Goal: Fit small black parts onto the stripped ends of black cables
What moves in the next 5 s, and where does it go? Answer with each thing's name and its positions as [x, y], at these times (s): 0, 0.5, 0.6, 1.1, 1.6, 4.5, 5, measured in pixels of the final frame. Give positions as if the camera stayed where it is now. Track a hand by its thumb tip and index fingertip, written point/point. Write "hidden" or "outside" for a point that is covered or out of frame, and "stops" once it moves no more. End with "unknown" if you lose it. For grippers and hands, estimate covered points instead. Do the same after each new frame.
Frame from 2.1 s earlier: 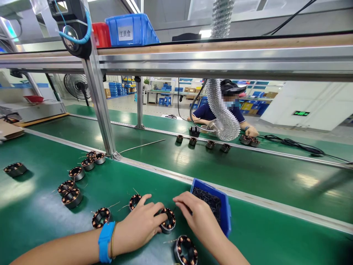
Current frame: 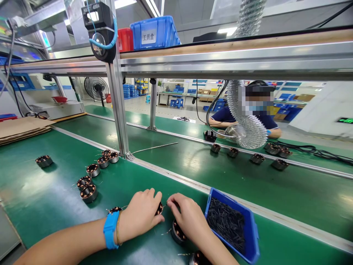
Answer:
right hand: [171, 202]/[167, 207] [172, 201]/[168, 206] [172, 201]/[168, 206] [169, 204]/[165, 211] [179, 216]/[165, 199] outside/[271, 246] [222, 212]/[223, 219]

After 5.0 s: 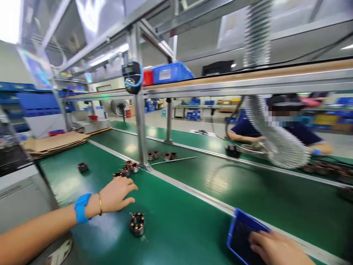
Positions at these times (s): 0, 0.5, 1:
copper-wound motor stator: [137, 224] [159, 241] outside
left hand: [133, 199]/[136, 192] [147, 255]/[165, 248] outside
right hand: [250, 239]/[251, 249] [249, 233]/[244, 233] outside

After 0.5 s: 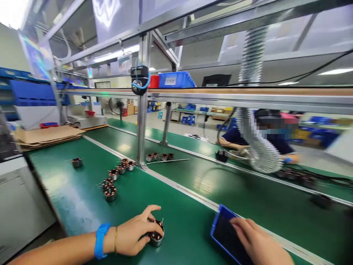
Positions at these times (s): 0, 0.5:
copper-wound motor stator: [156, 233] outside
left hand: [144, 245]/[162, 238] outside
right hand: [235, 225]/[230, 226] [235, 258]/outside

